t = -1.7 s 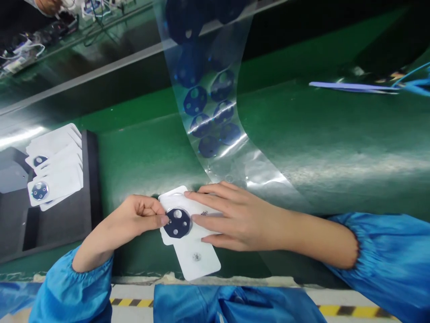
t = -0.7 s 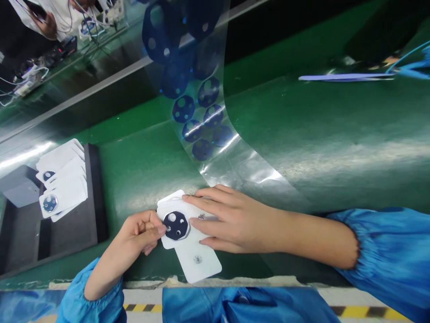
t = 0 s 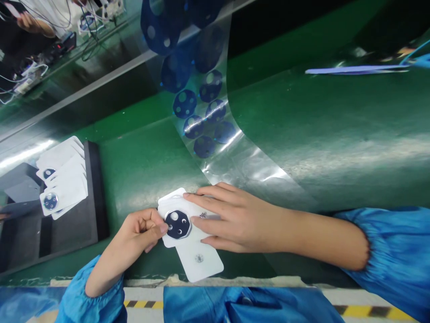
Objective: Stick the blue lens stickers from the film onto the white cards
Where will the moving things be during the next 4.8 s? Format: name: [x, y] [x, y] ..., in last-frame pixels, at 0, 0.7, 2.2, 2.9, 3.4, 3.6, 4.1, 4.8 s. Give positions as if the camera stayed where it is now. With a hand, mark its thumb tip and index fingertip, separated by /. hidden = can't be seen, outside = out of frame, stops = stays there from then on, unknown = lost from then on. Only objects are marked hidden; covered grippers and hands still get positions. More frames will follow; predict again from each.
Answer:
white card: [194, 222] [194, 223] [193, 221] [189, 221] [189, 221] [189, 221] [188, 222] [185, 223]
left hand: [171, 224]/[160, 238] [171, 224]/[162, 238] [171, 221]/[162, 232] [172, 222]/[162, 235] [171, 224]/[163, 236] [172, 222]/[164, 235] [169, 223]/[162, 236] [160, 213]/[152, 237]

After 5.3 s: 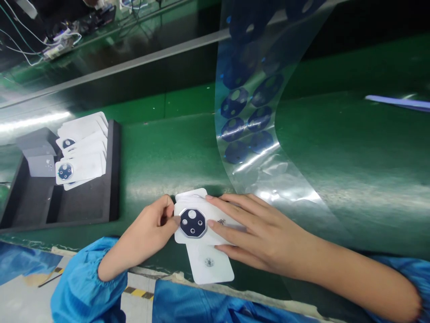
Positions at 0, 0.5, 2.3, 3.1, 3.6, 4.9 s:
white card: [210, 223] [209, 222] hidden [86, 175] stops
blue lens sticker: [193, 223] [193, 223] hidden [72, 178] stops
white card: hidden hidden [217, 235] [203, 235] [188, 212] [183, 225]
clear film strip of blue stickers: [250, 99] [250, 99] [250, 99] [250, 99] outside outside
stack of white cards: [208, 255] [208, 255] [208, 255] [201, 236] [184, 221] [183, 234]
right hand: [222, 240]/[213, 226] [221, 241]/[214, 226] [233, 239]/[223, 207] [212, 261]/[217, 242] [274, 129]/[284, 101] [310, 177]/[286, 168]

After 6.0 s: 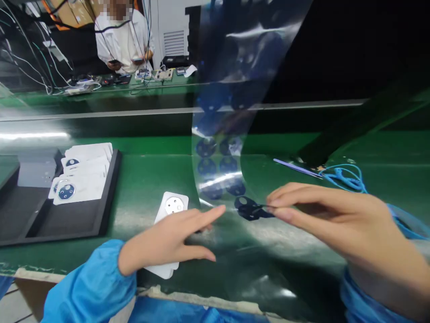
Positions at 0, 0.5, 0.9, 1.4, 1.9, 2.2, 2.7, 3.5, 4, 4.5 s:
white card: [168, 224] [174, 234] [176, 239] [177, 238] [177, 238] stops
blue lens sticker: [250, 209] [201, 209] [185, 196] [174, 209] [175, 209] [176, 209] [178, 207] [179, 207] [180, 210] [179, 212]
left hand: [211, 259]/[215, 201] [172, 261]/[178, 197] [175, 258]/[174, 208] [167, 240]/[169, 224] [168, 241]/[168, 224] [168, 241]/[169, 224] [168, 238]/[169, 223] [168, 238]/[175, 217] [168, 236]/[175, 216] [167, 237]/[176, 207]
right hand: [268, 212]/[268, 214] [208, 209]/[208, 202] [195, 201]/[203, 203] [181, 215]/[192, 215] [182, 214]/[191, 215] [183, 215]/[191, 215] [185, 214]/[192, 215] [186, 212]/[192, 215] [189, 211]/[191, 217] [186, 221]/[179, 212]

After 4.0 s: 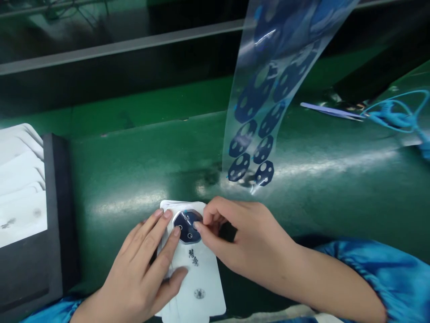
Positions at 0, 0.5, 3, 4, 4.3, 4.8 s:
white card: [195, 260] [193, 260] outside outside stops
blue lens sticker: [188, 226] [185, 221] outside outside stops
blue lens sticker: hidden hidden hidden [364, 217] [319, 211] [291, 193]
clear film strip of blue stickers: [269, 94] [269, 94] [301, 56] hidden hidden hidden
left hand: [177, 260]/[181, 232] [176, 263]/[180, 220] unknown
right hand: [203, 221]/[210, 233] [203, 240]/[186, 224] [336, 219]/[307, 207] outside/[340, 194] [333, 222]/[310, 185] [308, 241]/[273, 167]

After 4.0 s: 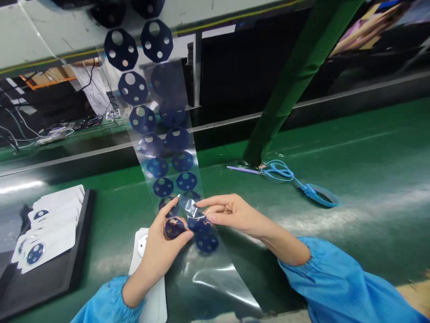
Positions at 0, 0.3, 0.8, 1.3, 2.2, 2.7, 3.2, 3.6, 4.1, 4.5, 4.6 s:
white card: [151, 283] [151, 283] [151, 283] [151, 283] [151, 283] [151, 283] [151, 283] [151, 283] [150, 276] [148, 272] [149, 273]
blue lens sticker: [195, 214] [194, 217] [191, 212] [193, 219] [191, 223] [190, 229] [143, 250] [145, 251] [144, 233] [142, 235] [142, 242]
clear film strip of blue stickers: [163, 141] [161, 144] [159, 141] [160, 137] [159, 152] [158, 141] [171, 172] stops
left hand: [192, 231]/[176, 199] [184, 225]/[181, 206] [184, 218]/[162, 189] [189, 231]/[182, 206] [179, 225]/[185, 214] [187, 235]/[169, 201] [145, 256]/[149, 263] [141, 256]/[138, 265] [140, 246]/[147, 241] [143, 259]/[128, 220] [144, 259]/[130, 221]
right hand: [206, 217]/[195, 208] [197, 220]/[192, 206] [198, 235]/[185, 201] [195, 230]/[190, 202] [196, 222]/[199, 217] [196, 224]/[202, 226] [152, 255]/[157, 261] [153, 248]/[156, 250] [154, 231]/[154, 233] [149, 234]/[158, 225] [148, 242]/[157, 239]

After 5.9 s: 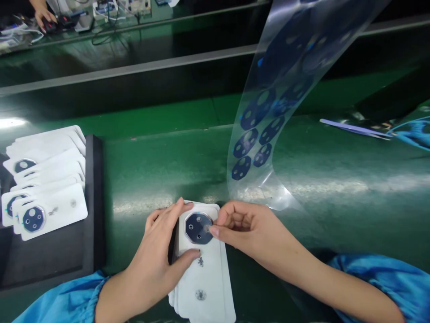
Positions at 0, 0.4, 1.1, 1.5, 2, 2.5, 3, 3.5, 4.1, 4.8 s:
white card: [201, 263] [201, 261] [203, 262] [204, 263] [200, 262] [202, 273] [202, 273] [202, 273] [198, 262] [30, 229]
blue lens sticker: [199, 228] [198, 227] [199, 227] [201, 228] [196, 229] [204, 233] [204, 233] [203, 233] [202, 234] outside
blue lens sticker: hidden hidden hidden hidden [282, 155] [293, 188] [334, 236] [351, 231] outside [325, 240]
clear film strip of blue stickers: [272, 106] [272, 106] [272, 106] [272, 106] [289, 56] outside hidden hidden hidden hidden
left hand: [193, 246]/[183, 200] [193, 244]/[187, 201] [191, 247]/[198, 220] [192, 249]/[199, 222] [186, 247]/[205, 228] [247, 229]/[205, 172] [356, 249]/[297, 214] [373, 244]/[288, 181] [202, 269]/[158, 241] outside
right hand: [209, 228]/[221, 232] [209, 228]/[220, 232] [208, 224]/[218, 228] [216, 226]/[241, 235] [297, 165]/[295, 151] [319, 188]/[310, 165] [363, 235]/[353, 219] [403, 249]/[354, 247] outside [352, 245]/[343, 240]

